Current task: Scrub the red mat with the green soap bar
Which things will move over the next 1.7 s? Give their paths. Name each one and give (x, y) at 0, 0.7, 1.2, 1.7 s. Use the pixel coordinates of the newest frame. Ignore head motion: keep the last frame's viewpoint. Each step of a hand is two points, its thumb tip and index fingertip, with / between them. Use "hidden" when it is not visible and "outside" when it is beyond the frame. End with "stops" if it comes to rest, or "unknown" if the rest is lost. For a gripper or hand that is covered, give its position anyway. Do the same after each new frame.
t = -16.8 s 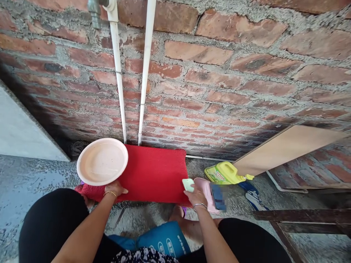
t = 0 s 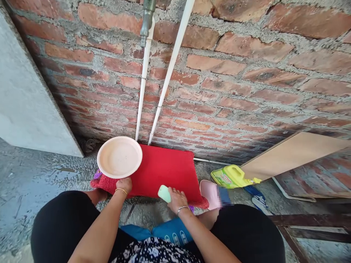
light green soap bar: (165, 194) (177, 197) (157, 190) (171, 183)
right hand: (172, 203)/(168, 192) (185, 209)/(181, 196) (164, 200)/(161, 188) (167, 193)/(166, 184)

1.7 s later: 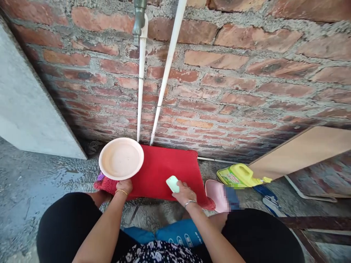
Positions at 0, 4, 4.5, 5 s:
light green soap bar: (173, 184) (160, 173) (171, 173) (195, 177)
left hand: (129, 184)/(127, 182) (153, 186)/(146, 188) (142, 187)/(133, 181) (141, 190)/(133, 181)
right hand: (170, 195)/(169, 185) (158, 181)/(161, 175) (170, 180)/(174, 176) (189, 180)/(194, 179)

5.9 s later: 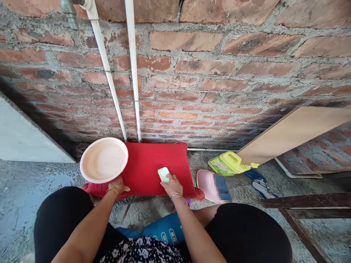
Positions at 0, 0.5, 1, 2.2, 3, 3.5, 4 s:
light green soap bar: (164, 175) (159, 180) (156, 170) (136, 162) (164, 166) (163, 166) (168, 166)
right hand: (166, 181)/(170, 177) (160, 187)/(163, 181) (155, 178)/(159, 172) (136, 169)/(138, 163) (162, 170)/(165, 168) (161, 173)/(166, 165) (165, 173)/(168, 165)

